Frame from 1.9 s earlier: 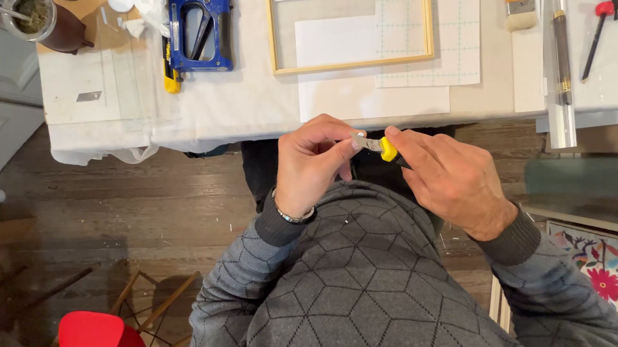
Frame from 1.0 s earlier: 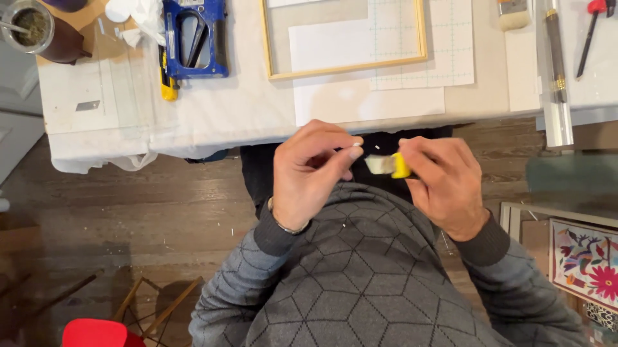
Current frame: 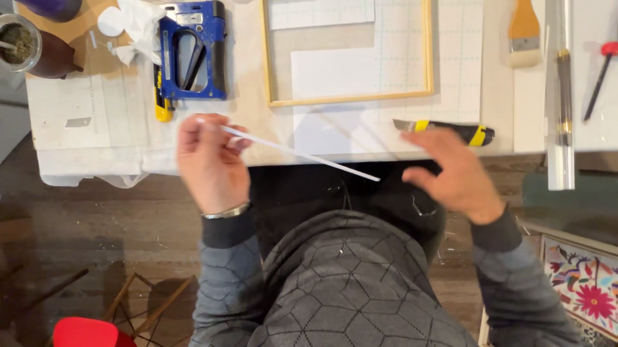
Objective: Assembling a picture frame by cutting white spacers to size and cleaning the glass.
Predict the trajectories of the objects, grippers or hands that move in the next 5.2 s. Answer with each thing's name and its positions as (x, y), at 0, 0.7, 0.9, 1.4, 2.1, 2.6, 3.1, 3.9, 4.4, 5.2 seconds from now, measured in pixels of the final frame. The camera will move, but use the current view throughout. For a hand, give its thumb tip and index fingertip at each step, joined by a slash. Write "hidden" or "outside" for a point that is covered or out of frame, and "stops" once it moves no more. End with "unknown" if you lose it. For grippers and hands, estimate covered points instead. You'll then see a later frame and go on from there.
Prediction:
black and yellow utility knife: (452, 133) (452, 133) (452, 133) (452, 133) (452, 133) (452, 133) (452, 133) (455, 141) (508, 107) (501, 109)
long white spacer strip: (292, 151) (325, 106) (341, 60) (352, 1) outside outside outside outside outside hidden
left hand: (208, 121)/(208, 119) (253, 92)/(253, 88) (245, 47)/(242, 38) (274, 2)/outside outside outside outside (273, 1)/outside (272, 2)/outside outside
right hand: (403, 177)/(406, 136) (404, 119)/(403, 111) (438, 63)/(436, 60) outside outside outside outside (451, 148)/(456, 124) (490, 106)/(522, 97) (361, 121)/(345, 114)

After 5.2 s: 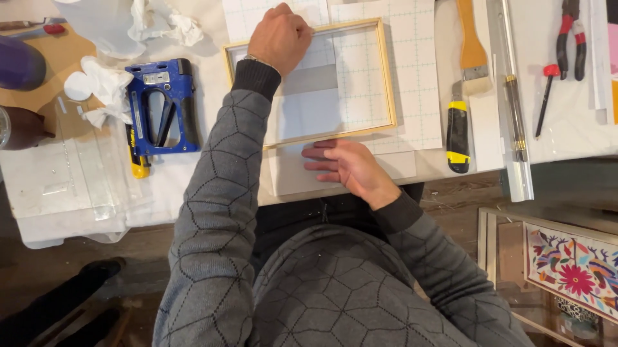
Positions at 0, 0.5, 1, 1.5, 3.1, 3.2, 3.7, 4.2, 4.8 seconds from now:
wooden picture frame: (311, 84) (315, 85) (315, 98) (321, 102) stops
shorter white spacer strip: hidden hidden hidden hidden hidden hidden (331, 172) (324, 192) (323, 198)
left hand: (306, 29)/(302, 33) (262, 49)/(267, 48) (246, 113)/(254, 104) (261, 145)/(257, 125) (246, 169)/(242, 151) (244, 168)/(243, 156) (326, 175)/(334, 158) (306, 172)/(320, 167) (303, 182)/(316, 175)
right hand: (329, 150)/(314, 143) (357, 130)/(353, 137) (360, 93)/(374, 108) (363, 115)/(375, 110) unknown

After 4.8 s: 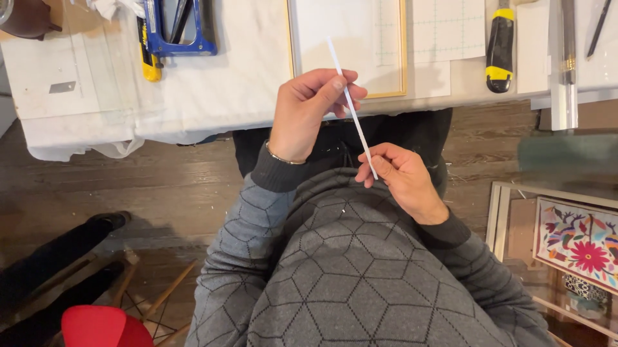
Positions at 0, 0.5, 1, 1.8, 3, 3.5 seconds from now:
black and yellow utility knife: (500, 47) (500, 47) (523, 43) (386, 97) hidden hidden
shorter white spacer strip: (352, 109) (329, 111) (353, 95) (349, 98) (322, 123) (358, 110)
left hand: (336, 78)/(351, 75) (331, 86)/(341, 69) (345, 110)/(354, 89) (349, 104)/(358, 91) (357, 112)/(355, 108) (361, 116)/(362, 103)
right hand: (374, 159)/(362, 160) (453, 82)/(463, 73) (521, 45)/(548, 18) (394, 95)/(394, 93) (372, 110)/(380, 109) (372, 120)/(383, 120)

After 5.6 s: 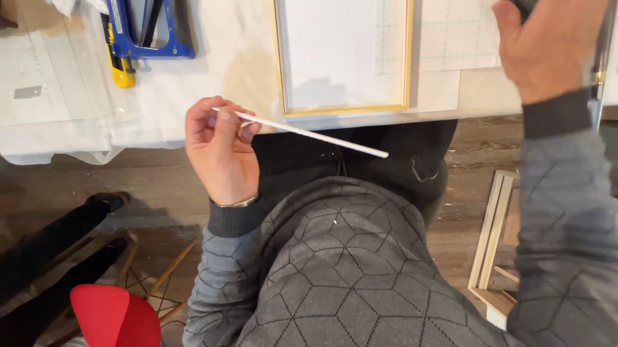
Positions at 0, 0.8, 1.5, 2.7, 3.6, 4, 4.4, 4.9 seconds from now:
shorter white spacer strip: (300, 132) (330, 111) (330, 116) (327, 111) (365, 99) (349, 114) (351, 116) (374, 105)
left hand: (223, 110)/(216, 99) (257, 104)/(253, 100) (256, 105)/(249, 97) (253, 98)/(247, 92) (278, 123)/(258, 85) (283, 130)/(275, 97) (286, 130)/(277, 100) (367, 127)/(371, 109)

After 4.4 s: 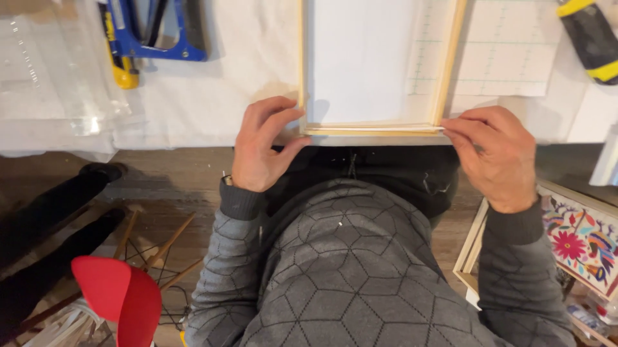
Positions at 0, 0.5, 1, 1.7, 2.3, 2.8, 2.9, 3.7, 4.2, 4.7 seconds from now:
black and yellow utility knife: (589, 37) (589, 37) (616, 38) (450, 183) (426, 170) (422, 168) stops
shorter white spacer strip: (377, 128) (408, 128) (384, 127) (381, 130) (378, 130) stops
left hand: (305, 141)/(299, 111) (397, 149)/(404, 133) (407, 134)/(421, 121) (416, 136)/(422, 116) stops
right hand: (450, 129)/(449, 122) (537, 88)/(547, 71) (575, 65)/(603, 50) (424, 185)/(440, 163) (404, 174)/(418, 161) (403, 171)/(417, 161) (402, 171)/(417, 160) (402, 169)/(416, 160) (401, 170)/(415, 166) (401, 170)/(415, 168)

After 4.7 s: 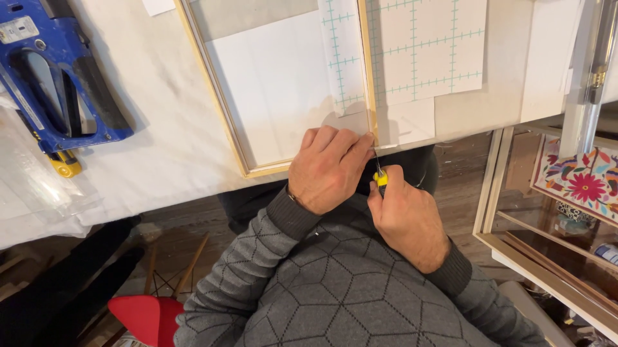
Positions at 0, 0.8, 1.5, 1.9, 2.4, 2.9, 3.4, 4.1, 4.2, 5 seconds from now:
black and yellow utility knife: (381, 184) (398, 191) (491, 181) (538, 157) (542, 153) (543, 151) (538, 150) (531, 149) (538, 148) (521, 53)
shorter white spacer strip: (328, 156) (332, 158) (425, 141) (455, 119) (465, 113) (466, 114) (465, 114) (464, 115) (463, 116) (347, 200)
left hand: (369, 154)/(370, 134) (369, 155)/(367, 147) (466, 144)/(470, 134) (505, 116)/(500, 113) (505, 114)/(502, 112) (504, 115)/(504, 111) (505, 116)/(503, 112) (505, 116)/(503, 112) (504, 116)/(503, 112) (374, 206)/(398, 183)
right hand: (370, 187)/(385, 181) (381, 188)/(394, 174) (455, 169)/(470, 158) (497, 155)/(514, 145) (501, 157)/(517, 145) (501, 155)/(516, 144) (499, 153)/(513, 145) (492, 154)/(509, 162) (497, 154)/(513, 160) (459, 116)/(483, 84)

